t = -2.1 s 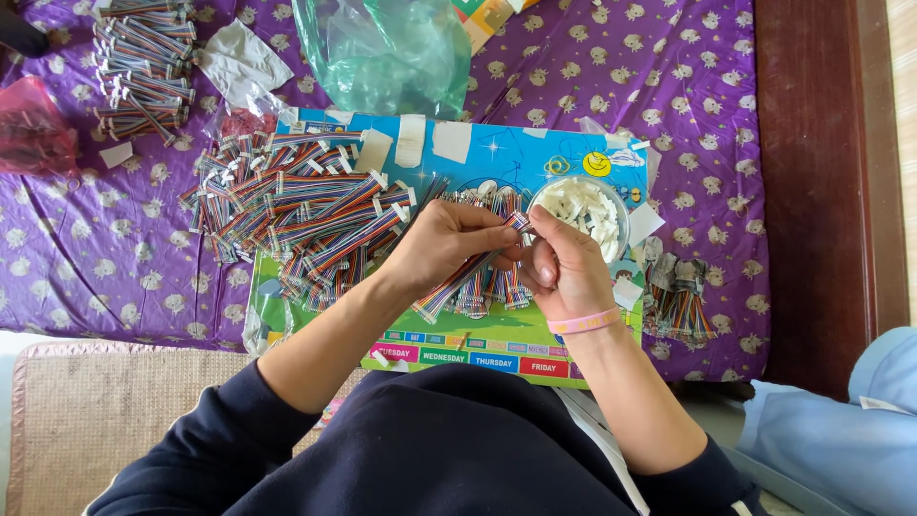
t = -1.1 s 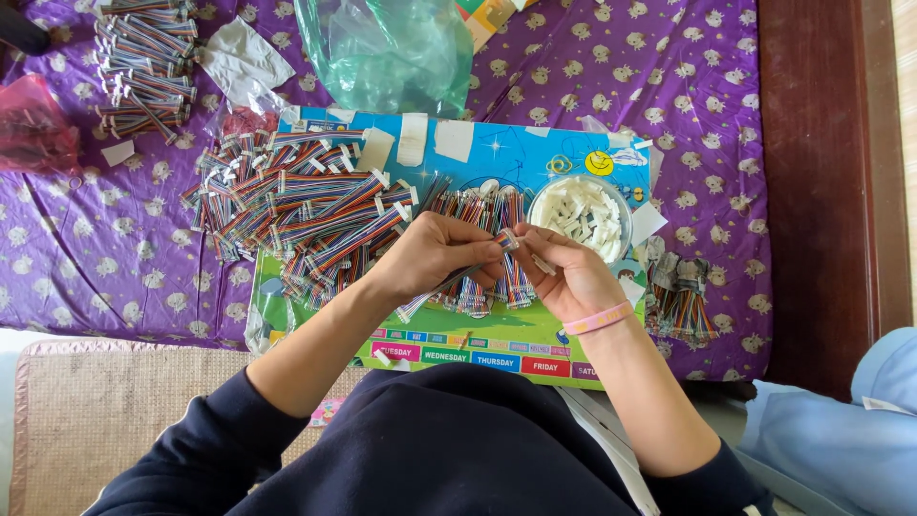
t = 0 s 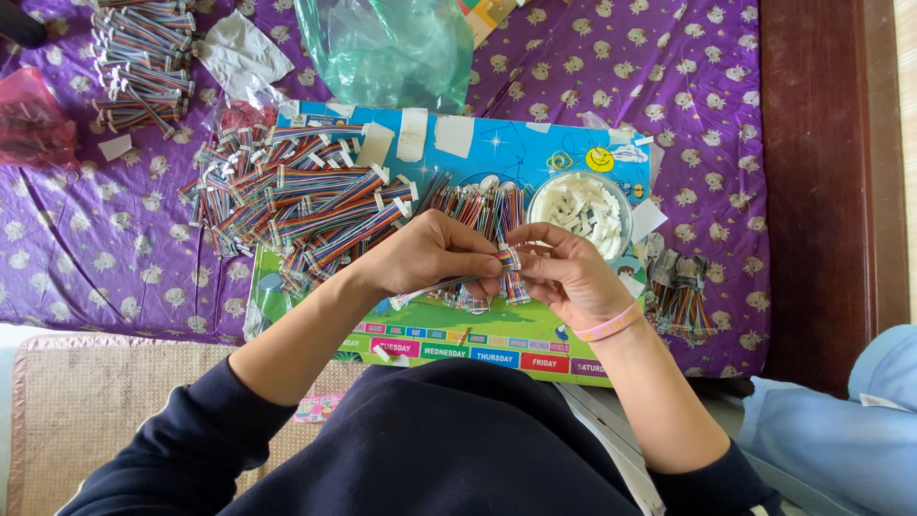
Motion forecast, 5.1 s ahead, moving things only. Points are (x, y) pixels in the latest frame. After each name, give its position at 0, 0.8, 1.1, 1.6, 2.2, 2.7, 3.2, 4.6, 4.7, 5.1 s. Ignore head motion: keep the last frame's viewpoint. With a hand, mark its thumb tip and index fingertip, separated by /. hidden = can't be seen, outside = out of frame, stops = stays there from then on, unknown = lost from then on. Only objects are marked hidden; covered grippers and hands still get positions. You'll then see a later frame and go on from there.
multicolored ribbon cable: (451, 281) (434, 277) (433, 277) (430, 287) (432, 291) (447, 280) (471, 255) hidden hidden hidden
multicolored ribbon cable: hidden hidden hidden hidden hidden hidden hidden (509, 191) (495, 196) (479, 222)
left hand: (502, 269)/(505, 274) (495, 277)/(502, 279) (493, 275)/(500, 279) (489, 284)/(494, 288) (475, 279)/(480, 299) (486, 268)/(481, 290) (492, 261)/(470, 273) (516, 243)/(515, 252) (513, 224)/(515, 237) (477, 151)/(490, 159)
right hand: (516, 259)/(506, 239) (526, 270)/(511, 254) (524, 270)/(510, 256) (509, 276)/(505, 265) (498, 280)/(498, 267) (502, 269)/(499, 260) (498, 256)/(499, 248) (508, 267)/(506, 273) (504, 270)/(508, 278) (495, 296)/(495, 301)

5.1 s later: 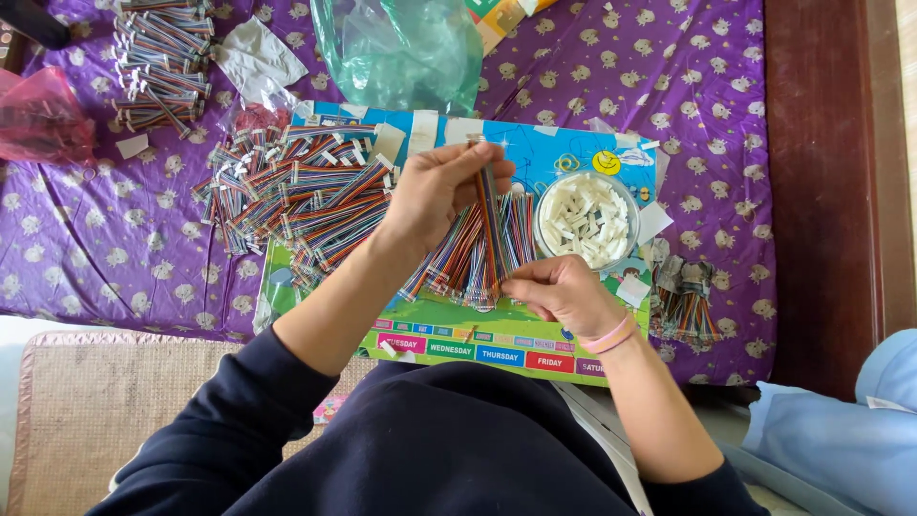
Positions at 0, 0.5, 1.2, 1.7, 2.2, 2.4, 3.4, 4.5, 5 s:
multicolored ribbon cable: (489, 215) (493, 272) (490, 267) (485, 278) (481, 285) (480, 285) (475, 271) (448, 264) (458, 282)
left hand: (489, 145)/(501, 153) (526, 236)/(527, 241) (530, 237)/(521, 243) (522, 250)/(515, 255) (526, 255)/(523, 260) (525, 254)/(520, 259) (523, 237)/(525, 245) (497, 236)/(498, 242) (511, 263)/(512, 268)
right hand: (503, 288)/(503, 293) (537, 196)/(544, 244) (533, 196)/(540, 242) (528, 204)/(539, 253) (520, 200)/(526, 251) (528, 202)/(543, 256) (542, 205)/(528, 254) (534, 243)/(509, 215) (511, 256)/(499, 238)

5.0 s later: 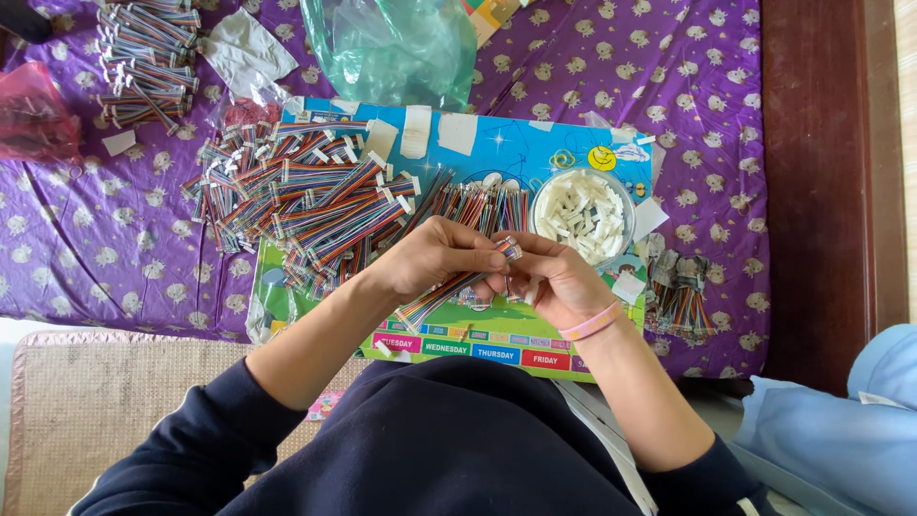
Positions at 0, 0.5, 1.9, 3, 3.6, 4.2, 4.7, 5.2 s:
multicolored ribbon cable: (454, 284) (449, 283) (435, 275) (433, 273) (436, 276) (431, 280) (442, 264) (444, 242)
left hand: (507, 265)/(509, 270) (505, 270)/(510, 273) (494, 280)/(501, 284) (489, 277)/(496, 281) (491, 275)/(498, 279) (495, 268)/(501, 289) (493, 259)/(494, 281) (501, 254)/(479, 250)
right hand: (508, 257)/(496, 238) (513, 258)/(504, 242) (525, 269)/(513, 258) (517, 274)/(507, 263) (516, 271)/(508, 260) (512, 270)/(511, 261) (507, 266)/(506, 257) (520, 251)/(520, 250)

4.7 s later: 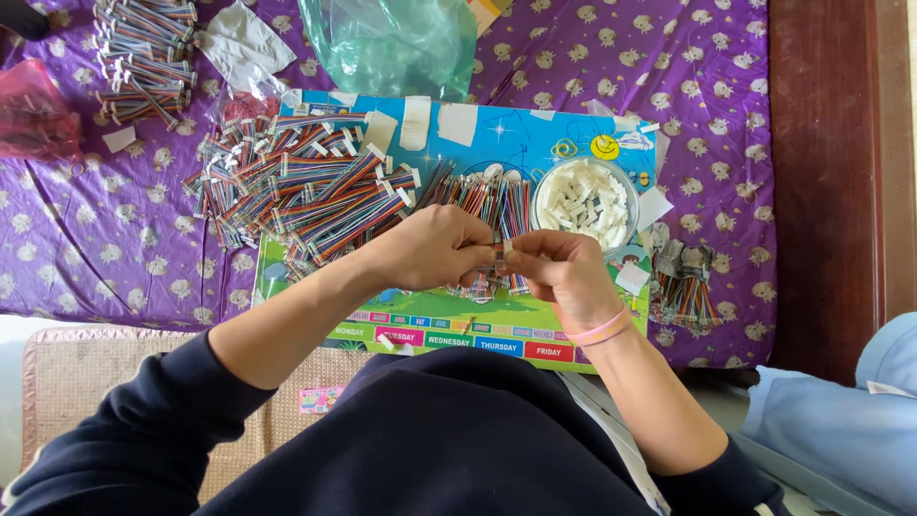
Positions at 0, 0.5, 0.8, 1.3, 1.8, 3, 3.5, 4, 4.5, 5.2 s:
multicolored ribbon cable: (441, 258) (443, 236) (443, 226) (435, 231) hidden hidden hidden hidden hidden hidden
multicolored ribbon cable: hidden hidden hidden hidden hidden (487, 206) (488, 263) (485, 264) (481, 272) (483, 281)
left hand: (492, 251)/(494, 274) (501, 246)/(479, 243) (497, 238)/(478, 238) (498, 238)/(480, 251) (449, 231)/(444, 230) (480, 131)/(493, 137) (534, 234)/(535, 243) (522, 236)/(519, 239) (517, 240)/(514, 245) (522, 245)/(519, 248)
right hand: (507, 259)/(505, 250) (519, 244)/(520, 242) (522, 242)/(518, 239) (515, 241)/(509, 241) (510, 279)/(522, 297) (507, 269)/(507, 289) (537, 194)/(529, 224) (535, 201)/(529, 245) (535, 202)/(532, 252) (530, 198)/(523, 228)

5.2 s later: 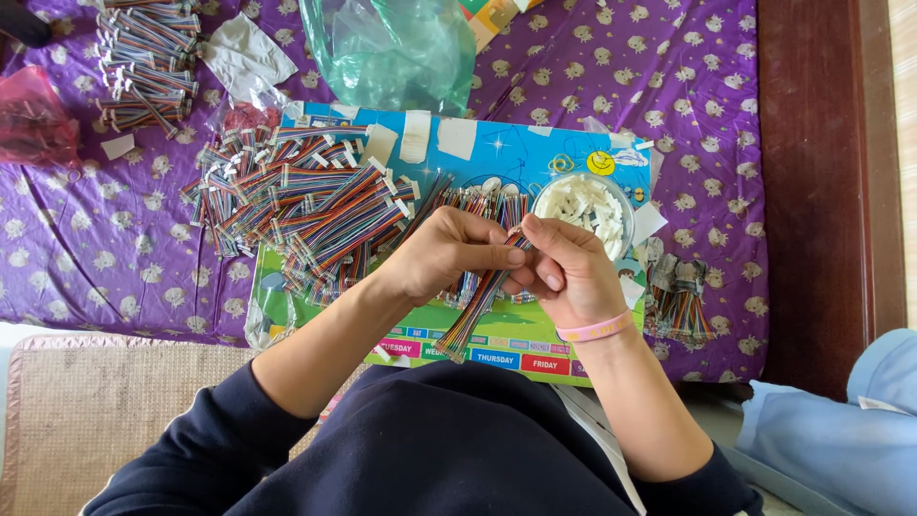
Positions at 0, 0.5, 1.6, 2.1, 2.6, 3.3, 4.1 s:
multicolored ribbon cable: (483, 294) (473, 287) (464, 281) (464, 278) (452, 280) (453, 289) (432, 287)
left hand: (522, 259)/(519, 262) (522, 252)/(519, 262) (517, 243)/(519, 252) (510, 242)/(515, 248) (497, 251)/(502, 254) (502, 271)/(510, 273) (486, 283)/(493, 284)
right hand: (530, 214)/(523, 242) (520, 215)/(511, 236) (525, 217)/(505, 222) (522, 216)/(502, 227) (517, 251)/(508, 218) (518, 261)/(510, 246) (526, 269)/(515, 261)

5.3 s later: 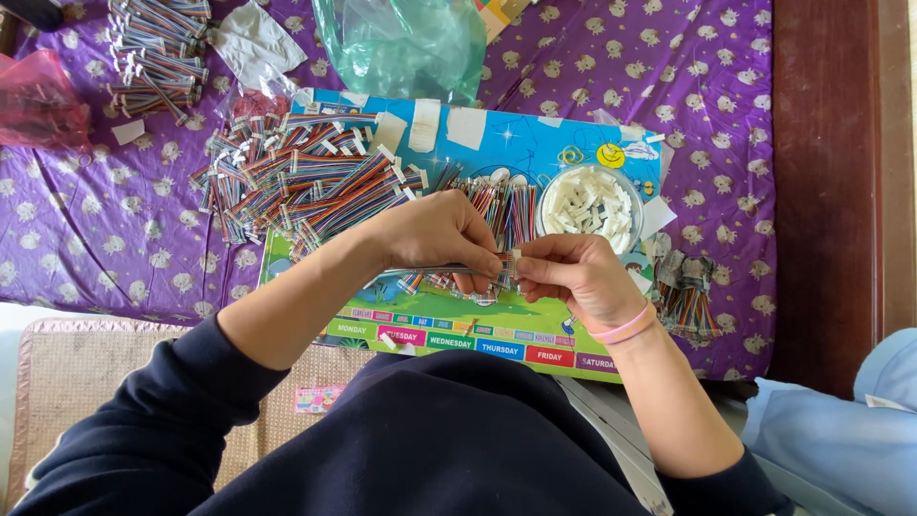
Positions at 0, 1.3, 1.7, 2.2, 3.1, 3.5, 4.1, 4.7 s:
multicolored ribbon cable: (437, 269) (460, 261) (487, 237) (346, 177) hidden hidden hidden hidden
multicolored ribbon cable: hidden hidden hidden hidden (524, 188) (494, 202) (483, 267) (483, 264)
left hand: (499, 270)/(504, 274) (509, 249)/(508, 269) (503, 238)/(493, 253) (397, 199)/(390, 172) (535, 230)/(528, 253) (493, 133)/(507, 145) (519, 229)/(521, 235) (526, 223)/(525, 231)
right hand: (521, 265)/(515, 256) (522, 250)/(516, 245) (518, 241)/(519, 236) (515, 286)/(534, 300) (519, 265)/(516, 283) (509, 273)/(503, 289) (544, 191)/(537, 234) (534, 178)/(546, 232)

